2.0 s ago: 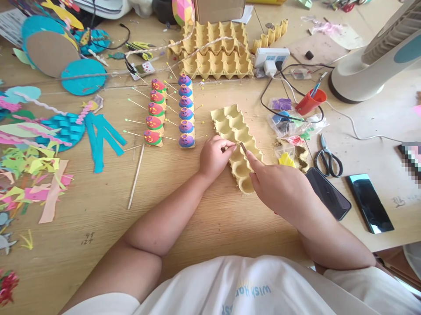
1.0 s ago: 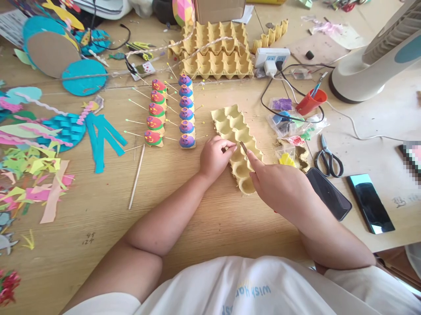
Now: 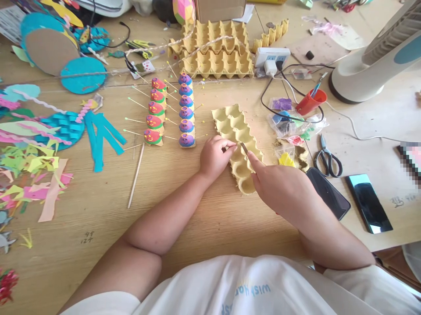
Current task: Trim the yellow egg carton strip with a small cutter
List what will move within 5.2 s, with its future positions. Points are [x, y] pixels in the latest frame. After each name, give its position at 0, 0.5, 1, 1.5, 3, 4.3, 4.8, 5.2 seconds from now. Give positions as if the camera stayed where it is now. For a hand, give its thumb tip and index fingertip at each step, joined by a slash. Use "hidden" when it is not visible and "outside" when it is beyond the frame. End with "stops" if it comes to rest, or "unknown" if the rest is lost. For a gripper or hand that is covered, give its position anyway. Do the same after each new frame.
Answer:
right hand: [260, 176]/[253, 153] [256, 169]/[251, 143] [258, 170]/[252, 145] [256, 169]/[251, 146] [252, 168]/[248, 146] [252, 168]/[248, 148] [262, 171]/[256, 146] [261, 173]/[254, 151]

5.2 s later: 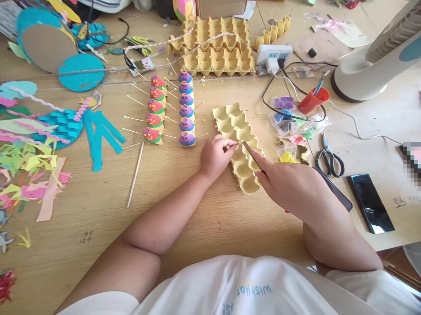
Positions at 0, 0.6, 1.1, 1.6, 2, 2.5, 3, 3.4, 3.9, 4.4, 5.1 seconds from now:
small red-handled cutter: [250, 151] [248, 151] [248, 153] [248, 153] [248, 151] [248, 149] [245, 147] [246, 148] [244, 145] [257, 143] [247, 147]
right hand: [262, 173]/[255, 150] [260, 173]/[254, 151] [258, 175]/[252, 153] [260, 177]/[252, 154] [260, 174]/[253, 152] [259, 172]/[253, 148] [257, 170]/[250, 147] [255, 169]/[250, 147] [254, 167]/[249, 146] [262, 161]/[259, 136] [256, 170]/[252, 147]

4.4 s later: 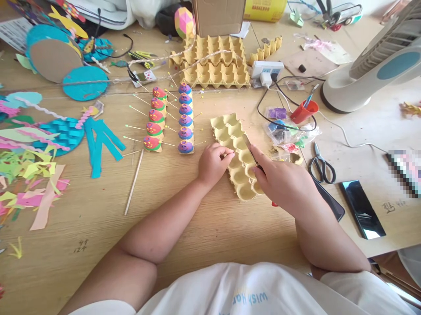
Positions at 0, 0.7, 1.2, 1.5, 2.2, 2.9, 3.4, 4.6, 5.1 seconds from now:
yellow two-row egg carton strip: [237, 155] [236, 154] [236, 154] [236, 154] [236, 155] [236, 154] [236, 152] [240, 163] [240, 162]
small red-handled cutter: [252, 151] [243, 155] [242, 155] [243, 156] [242, 156] [241, 155] [239, 149] [245, 153] [246, 150]
left hand: [232, 153]/[232, 154] [233, 153]/[233, 153] [233, 153]/[233, 153] [233, 153]/[233, 153] [233, 153]/[233, 153] [233, 153]/[232, 153] [233, 152]/[233, 153] [228, 147]/[232, 142] [228, 148]/[231, 146]
right hand: [257, 168]/[254, 144] [252, 176]/[248, 154] [252, 176]/[247, 154] [252, 177]/[246, 155] [250, 175]/[245, 154] [250, 175]/[244, 154] [248, 172]/[244, 151] [246, 164]/[245, 142] [248, 163]/[246, 140]

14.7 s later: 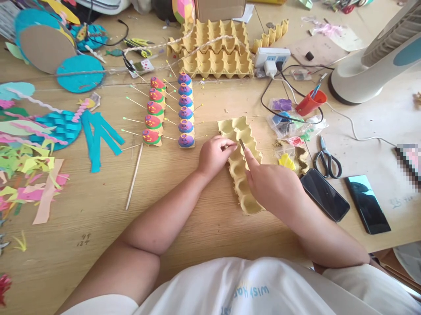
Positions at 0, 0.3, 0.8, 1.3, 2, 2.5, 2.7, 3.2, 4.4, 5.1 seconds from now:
small red-handled cutter: [244, 148] [244, 148] [243, 145] [245, 150] [247, 149] [253, 151] [251, 151] [251, 152] [250, 154] [247, 148]
right hand: [250, 170]/[247, 148] [250, 172]/[247, 148] [250, 169]/[249, 146] [250, 171]/[247, 149] [252, 165]/[249, 143] [265, 167]/[258, 147] [264, 168]/[258, 149] [263, 170]/[256, 149] [264, 172]/[256, 150] [260, 169]/[251, 147]

